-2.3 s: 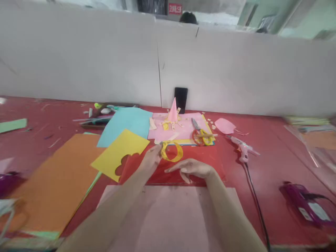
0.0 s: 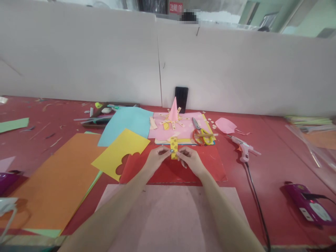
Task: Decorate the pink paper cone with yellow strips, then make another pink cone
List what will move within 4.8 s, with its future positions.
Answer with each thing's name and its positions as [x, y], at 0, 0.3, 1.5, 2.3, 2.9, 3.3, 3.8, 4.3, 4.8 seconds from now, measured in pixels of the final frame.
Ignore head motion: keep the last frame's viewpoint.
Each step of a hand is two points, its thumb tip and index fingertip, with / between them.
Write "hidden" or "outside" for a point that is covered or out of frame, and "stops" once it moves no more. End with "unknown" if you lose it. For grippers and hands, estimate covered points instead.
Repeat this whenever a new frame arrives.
yellow patterned paper ring: [174, 148] [174, 149] [174, 148] [184, 141] [185, 142] [186, 151] [198, 136] [198, 137] [178, 141]
pink paper cone with strips: [173, 113] [173, 113] [173, 113] [173, 113] [176, 114] [176, 134] [171, 145] [175, 145] [177, 143]
left hand: [172, 151]/[171, 154] [172, 151]/[170, 154] [171, 152]/[171, 154] [173, 142]/[173, 135] [174, 138]/[179, 130] [174, 155]/[174, 156] [162, 150]/[161, 158] [173, 156]/[172, 144] [172, 154]/[174, 142]
right hand: [179, 153]/[179, 155] [177, 154]/[178, 156] [177, 153]/[178, 155] [193, 143]/[194, 144] [197, 141]/[197, 144] [199, 147]/[200, 151] [209, 140]/[209, 144] [199, 145]/[198, 144] [183, 156]/[176, 155]

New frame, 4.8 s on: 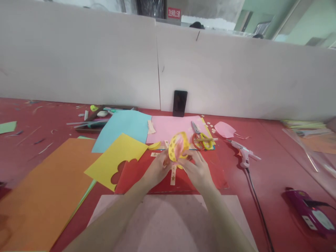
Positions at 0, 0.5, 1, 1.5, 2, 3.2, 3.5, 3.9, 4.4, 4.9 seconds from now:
yellow patterned paper ring: [178, 146] [176, 155] [175, 155] [175, 155] [176, 156] [178, 157] stops
left hand: [172, 161]/[174, 148] [167, 156]/[171, 150] [169, 159]/[170, 158] [172, 164]/[171, 165] [173, 165]/[172, 167] [172, 163]/[170, 164] stops
right hand: [183, 163]/[177, 162] [177, 165]/[175, 168] [178, 164]/[177, 165] [178, 163]/[177, 164] [186, 157]/[184, 157] [184, 158]/[187, 152] [191, 153]/[189, 155] [190, 154]/[187, 151] [191, 159]/[187, 157] [186, 161]/[184, 162]

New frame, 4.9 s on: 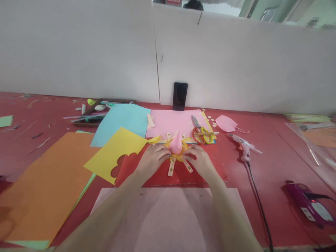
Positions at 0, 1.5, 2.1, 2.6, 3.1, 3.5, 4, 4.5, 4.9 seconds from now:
left hand: [170, 156]/[170, 156] [171, 156]/[172, 156] [172, 157]/[173, 158] [168, 154]/[171, 152] [161, 149]/[166, 147] [161, 152]/[166, 143] [158, 151]/[163, 142] [160, 151]/[162, 145] [160, 150]/[163, 146]

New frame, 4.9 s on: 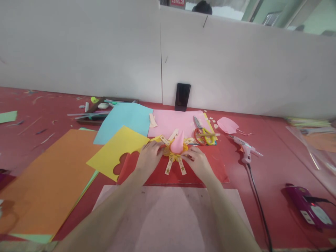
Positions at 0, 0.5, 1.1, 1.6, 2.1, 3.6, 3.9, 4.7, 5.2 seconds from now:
pink paper cone with strips: [177, 144] [177, 144] [177, 145] [176, 146] [176, 146] [176, 149] stops
left hand: [162, 149]/[165, 146] [162, 150]/[166, 145] [162, 146]/[167, 142] [163, 144]/[166, 141] [165, 147]/[166, 151] [168, 157]/[169, 161] [166, 159]/[168, 163] [163, 159]/[168, 162] [163, 160]/[168, 162]
right hand: [182, 157]/[182, 158] [179, 158]/[179, 160] [172, 161]/[171, 162] [176, 160]/[174, 162] [180, 157]/[178, 159] [187, 154]/[188, 157] [188, 153]/[188, 155] stops

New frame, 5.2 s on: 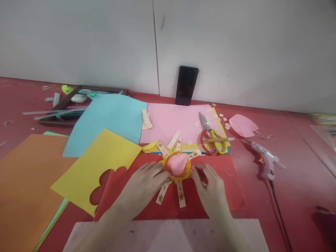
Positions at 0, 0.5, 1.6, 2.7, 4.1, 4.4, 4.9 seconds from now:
pink paper cone with strips: [177, 165] [177, 165] [179, 161] stops
left hand: [161, 177]/[168, 179] [162, 178]/[168, 180] [172, 177]/[170, 177] [171, 175]/[170, 174] [174, 178]/[170, 174] [178, 183]/[171, 175] [174, 176]/[171, 175]
right hand: [196, 171]/[194, 173] [196, 171]/[194, 173] [187, 175]/[188, 176] [186, 172]/[187, 173] stops

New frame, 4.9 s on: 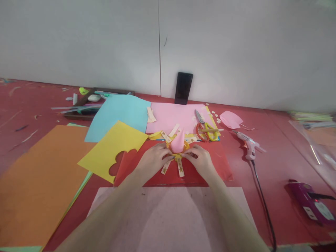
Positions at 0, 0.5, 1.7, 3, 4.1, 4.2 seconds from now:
pink hot glue gun: [250, 144] [250, 144] [250, 144] [251, 144] [228, 142] [225, 143]
right hand: [183, 154]/[184, 156] [183, 154]/[184, 155] [183, 154]/[184, 155] [249, 151]/[254, 154] [228, 156]/[229, 150] [226, 156]/[227, 150]

